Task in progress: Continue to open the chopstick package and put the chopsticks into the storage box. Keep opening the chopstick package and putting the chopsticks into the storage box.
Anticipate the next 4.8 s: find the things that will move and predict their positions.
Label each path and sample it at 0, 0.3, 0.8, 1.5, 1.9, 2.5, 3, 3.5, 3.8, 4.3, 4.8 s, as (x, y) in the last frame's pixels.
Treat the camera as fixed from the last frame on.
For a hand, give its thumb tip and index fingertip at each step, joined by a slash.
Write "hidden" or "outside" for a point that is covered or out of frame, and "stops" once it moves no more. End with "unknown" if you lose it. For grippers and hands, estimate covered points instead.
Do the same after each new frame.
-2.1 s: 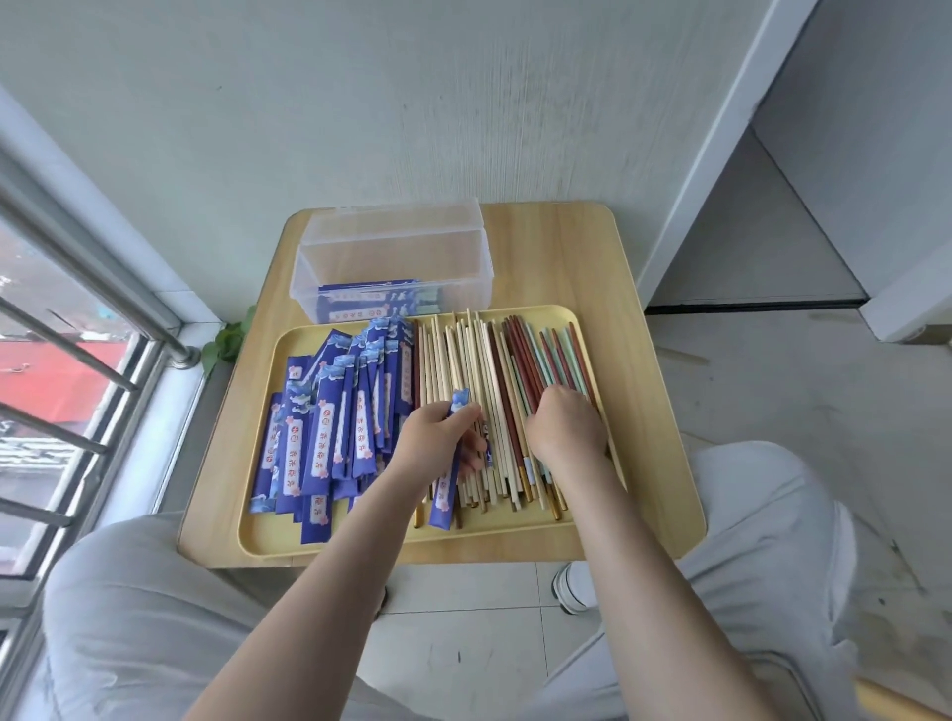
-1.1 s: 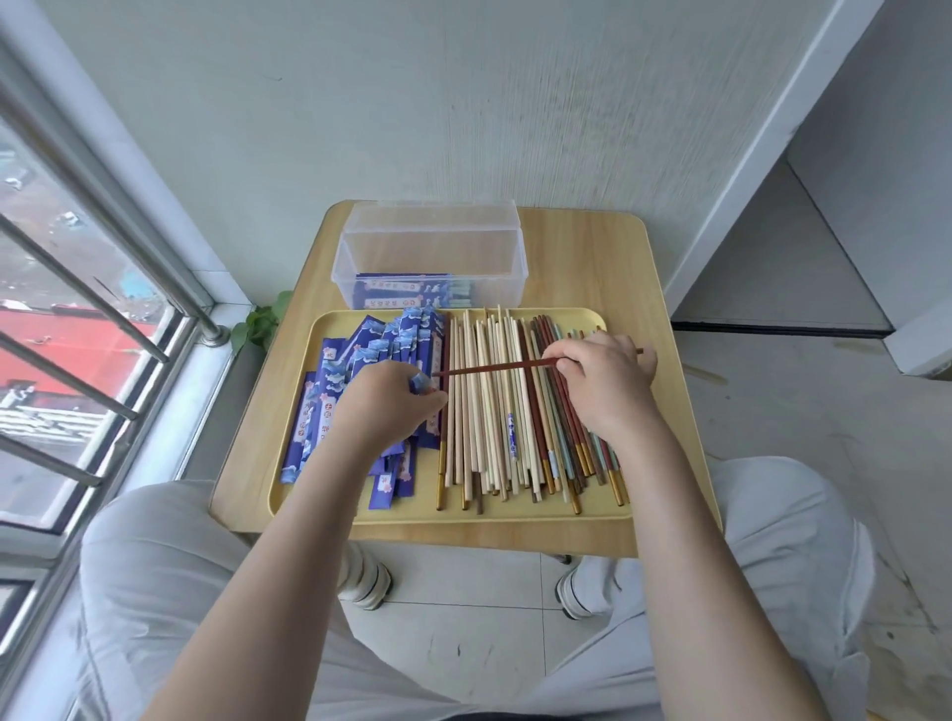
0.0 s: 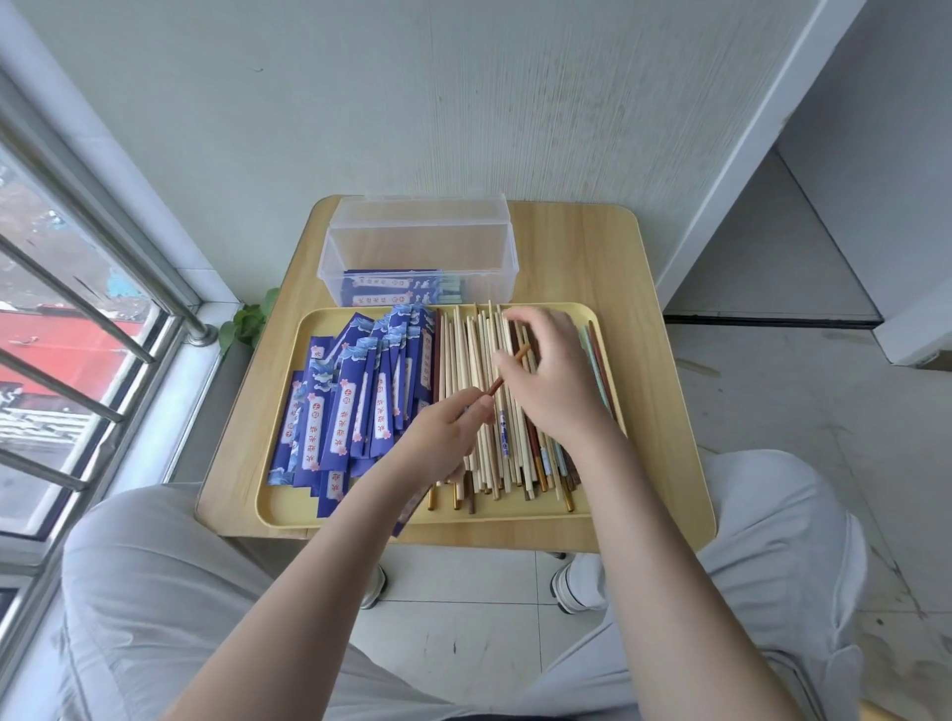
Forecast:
blue paper chopstick sleeve: (415, 501) (437, 505) (455, 502) (449, 504) (441, 498) (428, 509) (442, 516) (441, 507) (420, 471) (461, 282) (389, 235)
red-brown gold-ended chopstick: (498, 382) (461, 385) (473, 382) (467, 382) (456, 374) (490, 395) (516, 395) (501, 388) (491, 381) (501, 275) (468, 221)
red-brown gold-ended chopstick: hidden hidden hidden (544, 347) (551, 291) (557, 350) (526, 379) (506, 391) (496, 384) (501, 281) (468, 226)
left hand: (487, 398)/(491, 424) (462, 407)/(471, 415) (483, 406)/(490, 420) (468, 406)/(492, 420) (453, 395)/(474, 398) (476, 410)/(494, 426) (512, 416)/(524, 434) (498, 393)/(514, 411) (491, 376)/(486, 401) (480, 275)/(463, 266) (434, 224)/(435, 212)
right hand: (506, 351)/(502, 321) (549, 415)/(556, 426) (526, 416)/(541, 408) (553, 364)/(545, 360) (534, 327)/(541, 289) (605, 311)/(579, 324) (525, 360)/(553, 322) (505, 352)/(503, 350) (504, 342)/(503, 357) (549, 256)/(541, 268) (514, 207)/(505, 225)

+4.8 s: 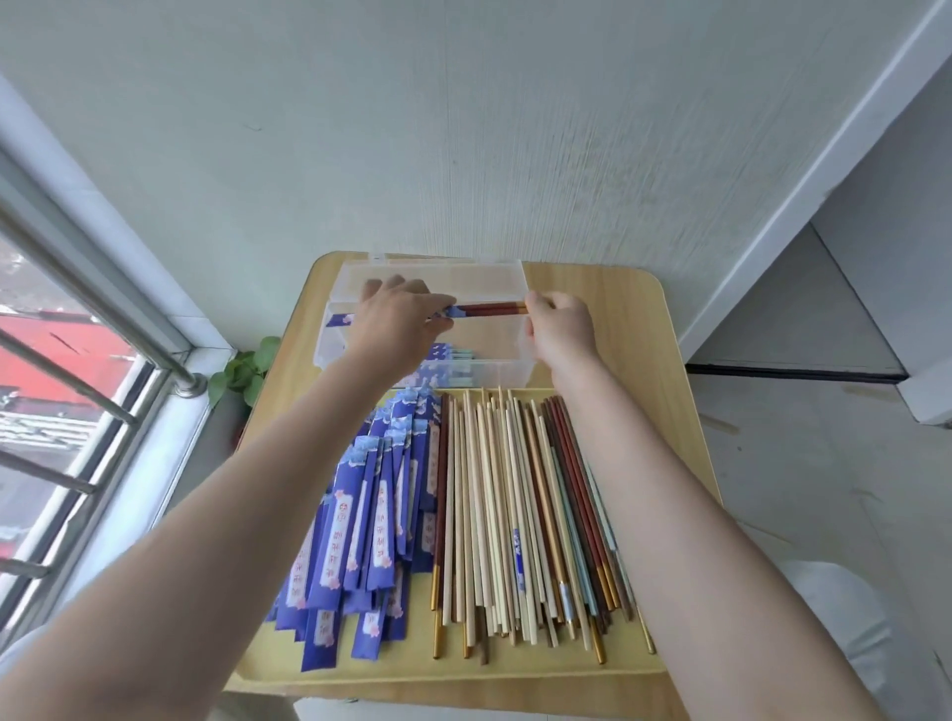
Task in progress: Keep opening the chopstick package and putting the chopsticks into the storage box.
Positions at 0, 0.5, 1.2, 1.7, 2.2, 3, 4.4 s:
blue paper chopstick sleeve: (394, 315) (429, 343) (396, 347) stops
red-brown gold-ended chopstick: (483, 306) (457, 332) (464, 344) (469, 353) stops
red-brown gold-ended chopstick: (483, 312) (457, 338) (464, 349) (469, 356) stops
blue paper chopstick sleeve: hidden hidden hidden hidden (450, 468) (493, 520) (461, 563)
left hand: (445, 310)/(447, 293) (419, 333)/(421, 339) (374, 383)/(365, 408) (384, 482)/(371, 467) (395, 439)/(396, 446) (498, 494)/(499, 500) (497, 515)/(501, 535)
right hand: (536, 292)/(524, 309) (488, 311)/(509, 333) (437, 383)/(450, 407) (399, 480)/(421, 492) (449, 461)/(459, 480) (491, 519)/(509, 519) (587, 514)/(589, 516)

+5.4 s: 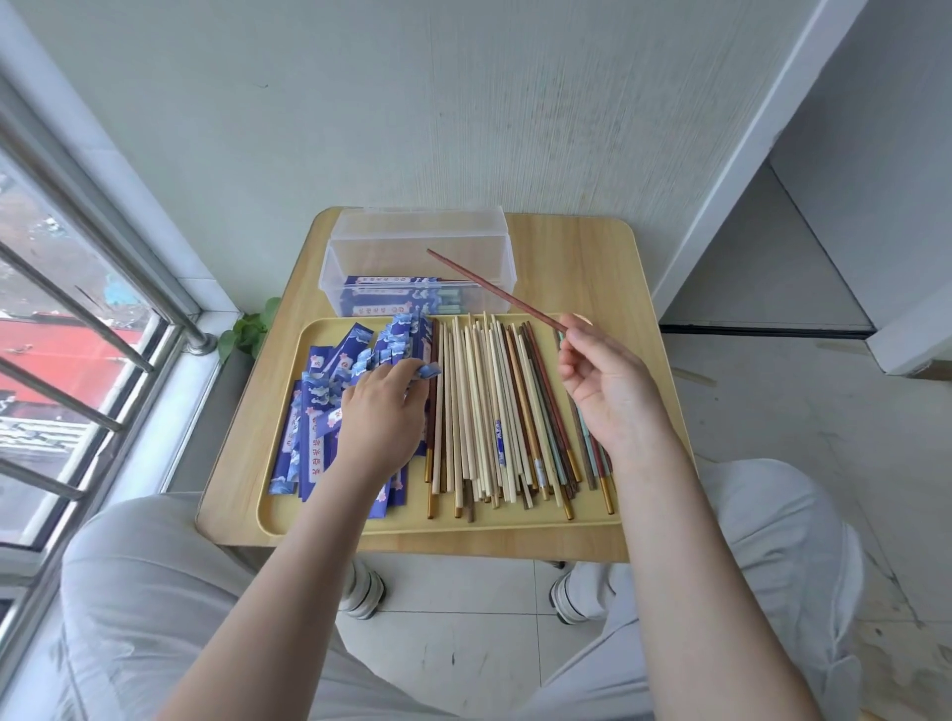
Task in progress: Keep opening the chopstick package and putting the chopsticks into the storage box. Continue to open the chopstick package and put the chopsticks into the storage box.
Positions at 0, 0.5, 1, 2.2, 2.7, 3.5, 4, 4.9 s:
blue paper chopstick sleeve: (422, 372) (428, 381) (447, 389) (458, 457) (431, 440) (412, 468) (434, 460) (386, 298)
red-brown gold-ended chopstick: (513, 300) (544, 345) (553, 355) (488, 384) (451, 348) (483, 373) (502, 372) (471, 275)
red-brown gold-ended chopstick: hidden hidden hidden hidden (517, 290) (561, 348) (518, 373) (471, 282)
left hand: (413, 375)/(418, 364) (419, 382)/(421, 365) (450, 389)/(455, 373) (486, 417)/(479, 408) (457, 385)/(453, 376) (465, 435)/(458, 428) (493, 424)/(487, 424) (431, 290)/(436, 270)
right hand: (565, 336)/(557, 320) (609, 334)/(590, 339) (595, 335)/(575, 342) (566, 426)/(565, 422) (557, 327)/(542, 327) (632, 306)/(603, 320) (541, 332)/(583, 293) (519, 260)/(524, 258)

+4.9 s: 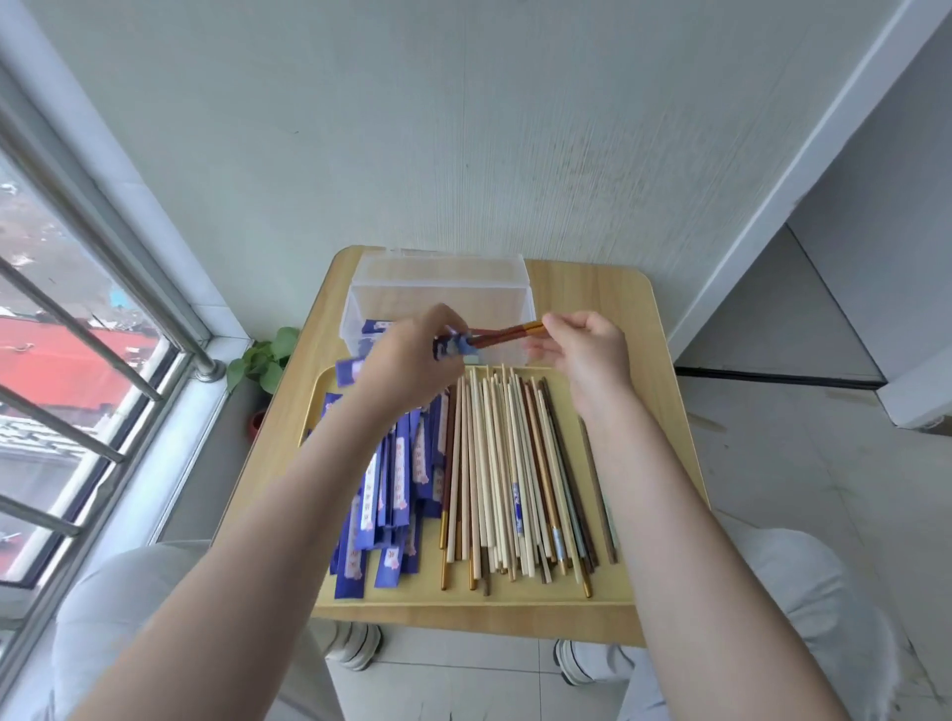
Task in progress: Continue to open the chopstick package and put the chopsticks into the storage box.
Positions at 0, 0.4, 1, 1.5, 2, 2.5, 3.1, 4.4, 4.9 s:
blue paper chopstick sleeve: (409, 357) (417, 315) (410, 329) stops
red-brown gold-ended chopstick: (494, 333) (475, 304) (473, 328) stops
red-brown gold-ended chopstick: (494, 340) (475, 309) (473, 332) stops
blue paper chopstick sleeve: hidden hidden hidden hidden (440, 436) (485, 453) (490, 476) (471, 501) (491, 498)
mint green chopstick: hidden hidden hidden hidden hidden hidden hidden (598, 418) (538, 438)
left hand: (455, 352)/(461, 331) (420, 336)/(408, 307) (409, 344)/(405, 327) (388, 442)/(379, 446) (389, 430)/(387, 448) (497, 432)/(499, 440) (498, 450)/(505, 458) (482, 466)/(500, 495) (533, 485)/(515, 492)
right hand: (546, 324)/(550, 321) (523, 297)/(526, 295) (517, 297)/(510, 312) (389, 465)/(434, 480) (429, 466)/(444, 482) (558, 451)/(570, 463) (573, 467)/(584, 476) (674, 376)/(646, 389) (545, 421)/(550, 415)

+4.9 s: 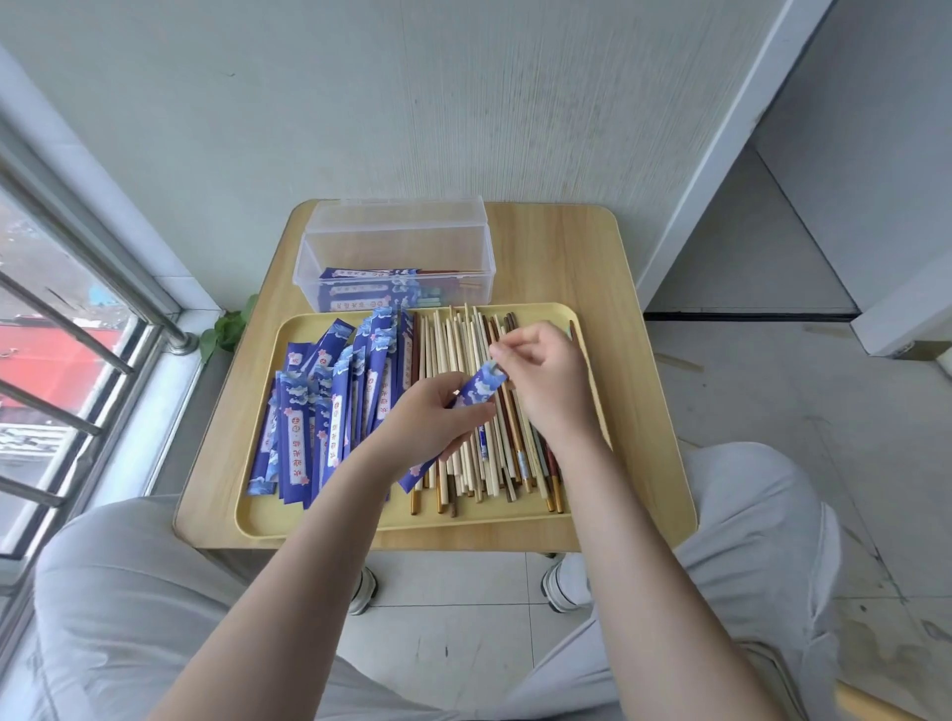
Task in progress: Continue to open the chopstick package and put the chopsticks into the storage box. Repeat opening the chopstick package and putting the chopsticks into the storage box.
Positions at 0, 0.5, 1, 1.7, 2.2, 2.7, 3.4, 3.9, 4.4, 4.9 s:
blue paper chopstick sleeve: (451, 422) (451, 426) (451, 427) (452, 406) (465, 420) (455, 382) (396, 260) (369, 273) stops
mint green chopstick: (494, 361) (484, 366) (479, 369) (477, 369) (502, 391) (478, 368) (440, 236) hidden hidden hidden
mint green chopstick: hidden hidden hidden (534, 329) (525, 363) (479, 364) (440, 233) hidden hidden hidden
left hand: (490, 407)/(475, 416) (484, 400)/(474, 409) (480, 404)/(469, 412) (481, 406)/(462, 415) (490, 429)/(472, 440) (488, 385)/(451, 392) (377, 305)/(346, 266) (381, 317)/(347, 268) (344, 347)/(339, 361) (354, 367)/(345, 385)
right hand: (499, 344)/(504, 338) (546, 400)/(559, 399) (570, 407)/(574, 403) (587, 295)/(570, 307) (564, 326)/(566, 319) (489, 355)/(487, 351) (458, 230)/(454, 234) (412, 258)/(431, 273) (399, 330)/(414, 344) (415, 363)/(421, 372)

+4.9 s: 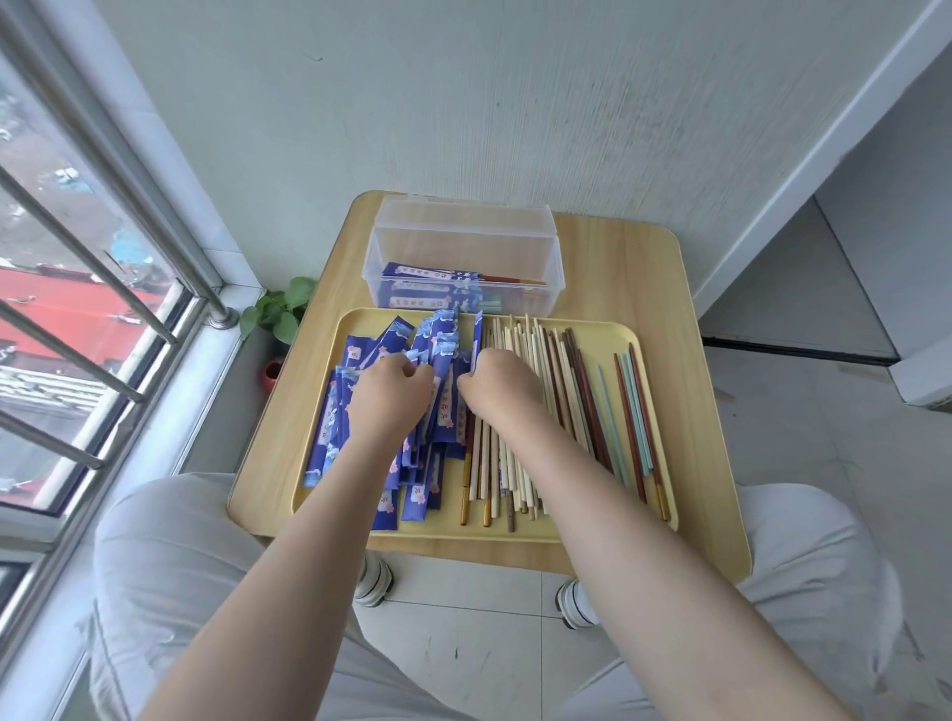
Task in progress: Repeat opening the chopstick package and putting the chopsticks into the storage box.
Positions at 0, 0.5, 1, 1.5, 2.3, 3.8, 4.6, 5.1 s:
blue paper chopstick sleeve: (476, 349) (516, 376) (552, 355) (525, 350) (544, 411) (518, 388) (531, 462) (515, 473)
mint green chopstick: hidden hidden hidden hidden hidden (600, 344) (599, 381) (538, 389)
left hand: (416, 369)/(408, 386) (487, 370)/(521, 321) (559, 353)/(549, 391) (483, 371)/(459, 342) (543, 417)/(535, 435) (530, 394)/(511, 374) (570, 450)/(563, 444) (540, 404)/(551, 431)
right hand: (476, 371)/(482, 381) (533, 387)/(533, 393) (612, 347)/(572, 375) (567, 384)/(558, 385) (619, 417)/(631, 402) (627, 365)/(620, 356) (599, 366)/(623, 344) (623, 443)/(628, 443)

